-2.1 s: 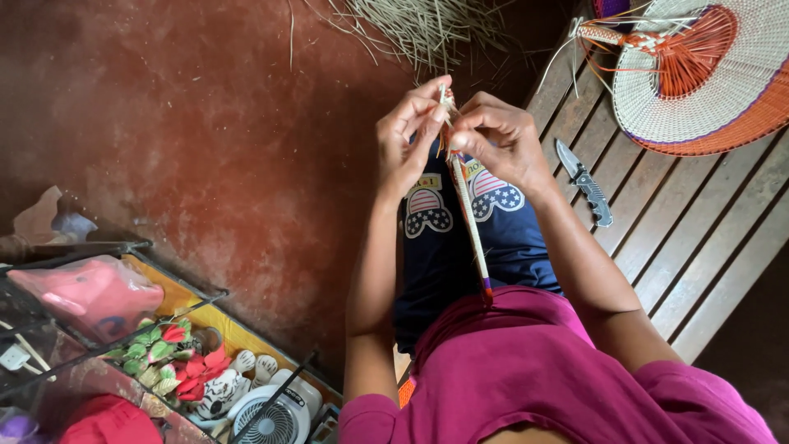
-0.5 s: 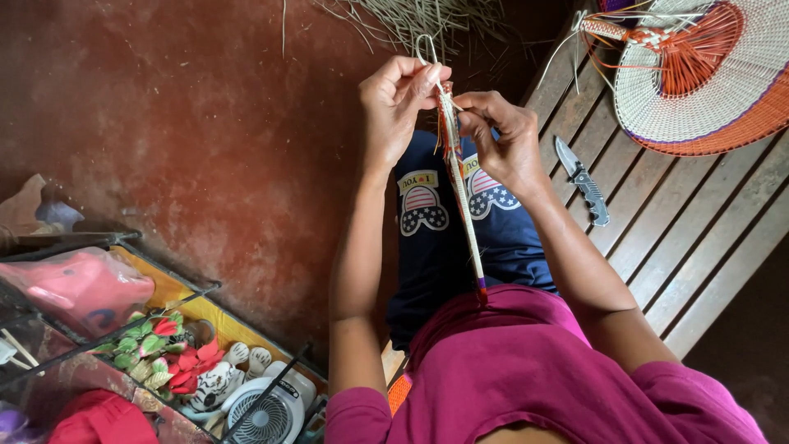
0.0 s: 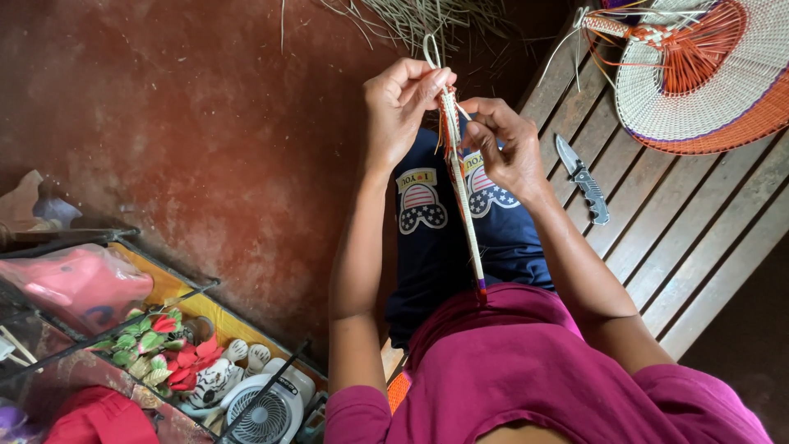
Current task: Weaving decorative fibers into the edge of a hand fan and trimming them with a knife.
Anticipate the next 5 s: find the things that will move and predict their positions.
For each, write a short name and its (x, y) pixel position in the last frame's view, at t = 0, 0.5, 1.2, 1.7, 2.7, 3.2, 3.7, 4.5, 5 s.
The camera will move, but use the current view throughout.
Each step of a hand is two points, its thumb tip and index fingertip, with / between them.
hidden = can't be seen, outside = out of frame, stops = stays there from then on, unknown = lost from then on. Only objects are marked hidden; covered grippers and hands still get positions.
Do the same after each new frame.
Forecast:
small wooden pick: (464, 112) (466, 115) (466, 117) (475, 113) (488, 112) (493, 105) (497, 105) (484, 128) (476, 140)
left hand: (445, 80)/(445, 78) (452, 91)/(449, 88) (455, 93)/(447, 94) (458, 103)/(454, 98) (468, 105)/(459, 103) (472, 110)/(462, 102) (472, 106)/(470, 100) (458, 118)/(462, 93) (453, 111)/(458, 91)
right hand: (467, 126)/(462, 105) (466, 127)/(466, 112) (466, 128)/(466, 113) (473, 123)/(475, 115) (475, 118)/(482, 110) (471, 114)/(482, 105) (472, 108)/(480, 107) (501, 130)/(502, 127) (459, 145)/(472, 159)

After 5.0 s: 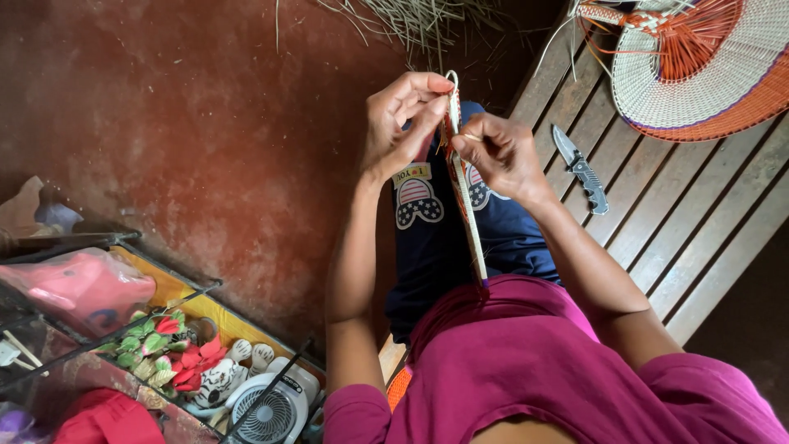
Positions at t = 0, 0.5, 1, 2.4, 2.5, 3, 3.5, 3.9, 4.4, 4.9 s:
small wooden pick: (470, 137) (482, 145) (480, 117) (476, 112) (476, 111) (472, 108) (459, 113) (451, 116) stops
left hand: (445, 108)/(449, 88) (454, 110)/(456, 75) (449, 97)/(453, 73) (461, 97)/(464, 77) (462, 98)/(465, 78) (457, 100)/(460, 84) (443, 109)/(446, 95) (434, 113)/(432, 105) (425, 109)/(427, 92) (428, 106)/(430, 89)
right hand: (453, 142)/(466, 156) (469, 151)/(479, 161) (486, 126)/(469, 124) (472, 118)/(472, 104) (472, 115)/(473, 104) (473, 105)/(473, 116) (455, 118)/(459, 117) (457, 121)/(452, 122) (459, 115)/(450, 111) (452, 116)/(447, 108)

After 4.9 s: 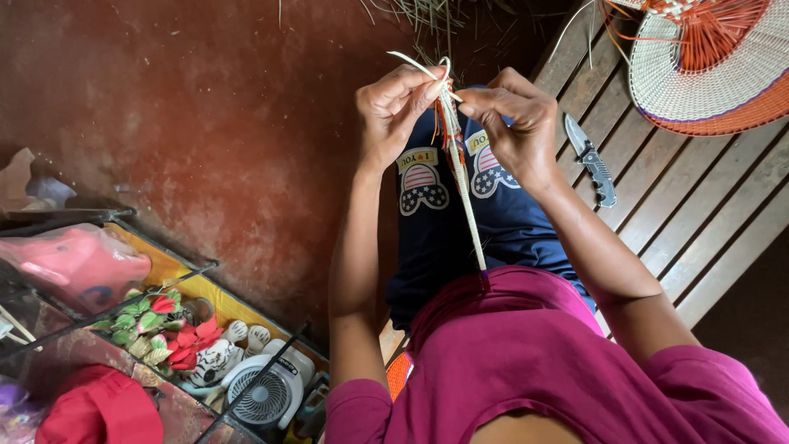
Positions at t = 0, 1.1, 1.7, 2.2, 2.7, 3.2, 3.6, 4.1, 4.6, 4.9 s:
small wooden pick: (459, 99) (461, 101) (455, 99) (453, 100) (441, 92) (440, 88) (435, 89) (434, 92) (436, 89) (437, 96)
left hand: (439, 91)/(441, 73) (440, 90)/(444, 77) (436, 98)/(440, 85) (435, 98)/(439, 73) (412, 73)/(407, 78) (450, 150)/(446, 151) (432, 117)/(428, 113) (411, 94)/(403, 89) stops
right hand: (463, 103)/(459, 95) (461, 107)/(457, 94) (456, 101)/(455, 99) (469, 101)/(455, 99) (443, 95)/(442, 93) (442, 90)/(442, 90) (436, 96)/(438, 93) (435, 97)/(435, 95) (447, 88)/(444, 95) (441, 102)/(437, 102)

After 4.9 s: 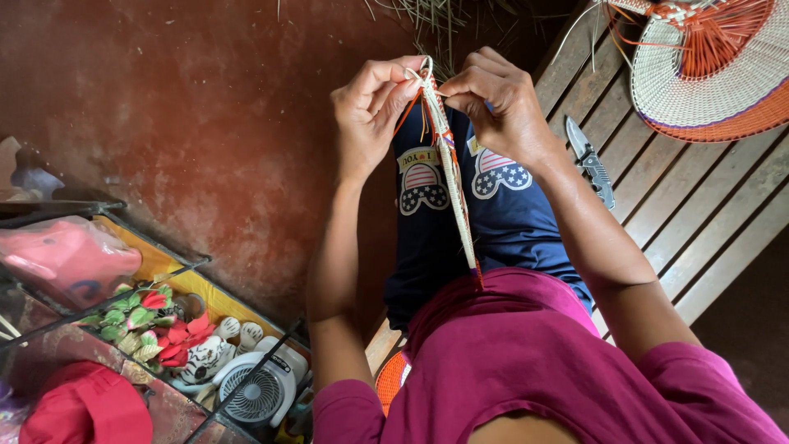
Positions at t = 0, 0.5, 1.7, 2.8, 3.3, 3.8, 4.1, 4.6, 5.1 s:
woven cream and orange hand fan: (452, 180) (450, 179) (457, 178) (463, 175) (467, 175) (470, 176) (470, 176) (472, 176) (465, 174)
small wooden pick: (443, 94) (447, 97) hidden hidden (473, 107) (474, 105) (473, 104) (474, 105) (463, 106)
left hand: (418, 88)/(409, 82) (421, 87)/(415, 79) (441, 96)/(433, 91) (452, 86)/(458, 52) (453, 89)/(460, 54) (457, 90)/(465, 54) (458, 89)/(467, 56) (464, 95)/(464, 59) (452, 93)/(452, 59)
right hand: (447, 101)/(442, 100) (452, 111)/(441, 95) (447, 111)/(454, 115) (510, 104)/(477, 91) (480, 115)/(469, 102) (478, 114)/(473, 100) (481, 110)/(471, 99) (474, 110)/(474, 106) (459, 111)/(465, 117)

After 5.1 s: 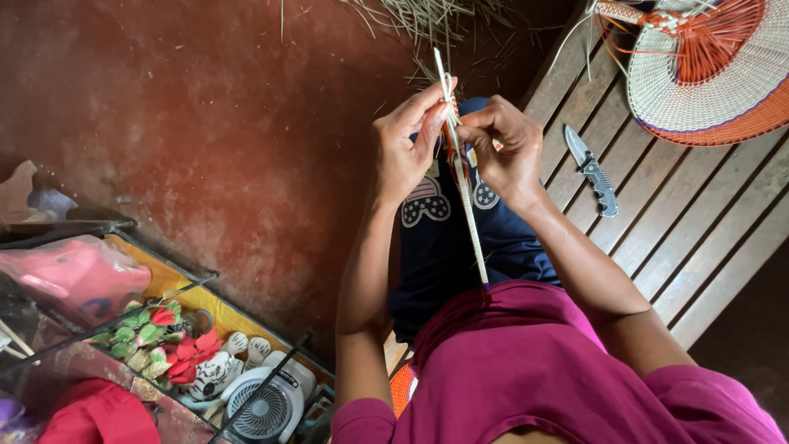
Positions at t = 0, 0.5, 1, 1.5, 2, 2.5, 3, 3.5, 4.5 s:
woven cream and orange hand fan: (464, 189) (458, 192) (452, 188) stops
small wooden pick: (460, 123) (452, 119) (443, 116) (436, 114) (433, 119) (428, 117) (430, 124) (436, 123) hidden
left hand: (449, 111)/(447, 80) (439, 112)/(441, 83) (401, 110)/(397, 123) (396, 139)/(401, 139) (416, 123)/(407, 125) (400, 119)/(390, 113) (405, 114)/(395, 109) (416, 123)/(410, 116) (423, 121)/(414, 110)
right hand: (457, 128)/(462, 134) (455, 124)/(455, 124) (444, 115)/(444, 118) (441, 119)/(432, 111) (441, 123)/(429, 119) (438, 115)/(431, 121) (450, 135)/(424, 123) (440, 134)/(432, 124) (428, 122)/(431, 118)

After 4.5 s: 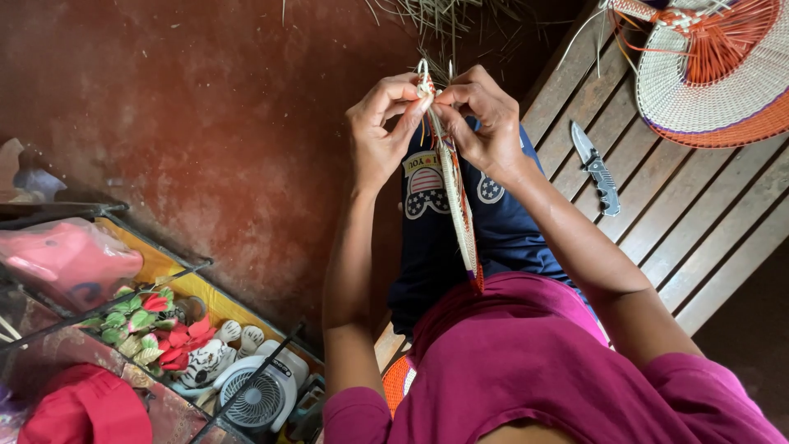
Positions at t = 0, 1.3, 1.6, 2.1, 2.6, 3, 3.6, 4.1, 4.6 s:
left hand: (429, 108)/(420, 97) (443, 111)/(438, 88) (443, 109)/(442, 88) (444, 102)/(440, 90) (438, 106)/(436, 94) (439, 107)/(437, 95) (435, 104)/(436, 91) (442, 105)/(441, 92) (447, 109)/(448, 93)
right hand: (433, 109)/(437, 106) (462, 128)/(460, 111) (462, 128)/(457, 106) (462, 125)/(453, 103) (455, 113)/(457, 112) (456, 108)/(461, 115) (469, 115)/(470, 116) (451, 119)/(451, 109) (470, 122)/(471, 130)

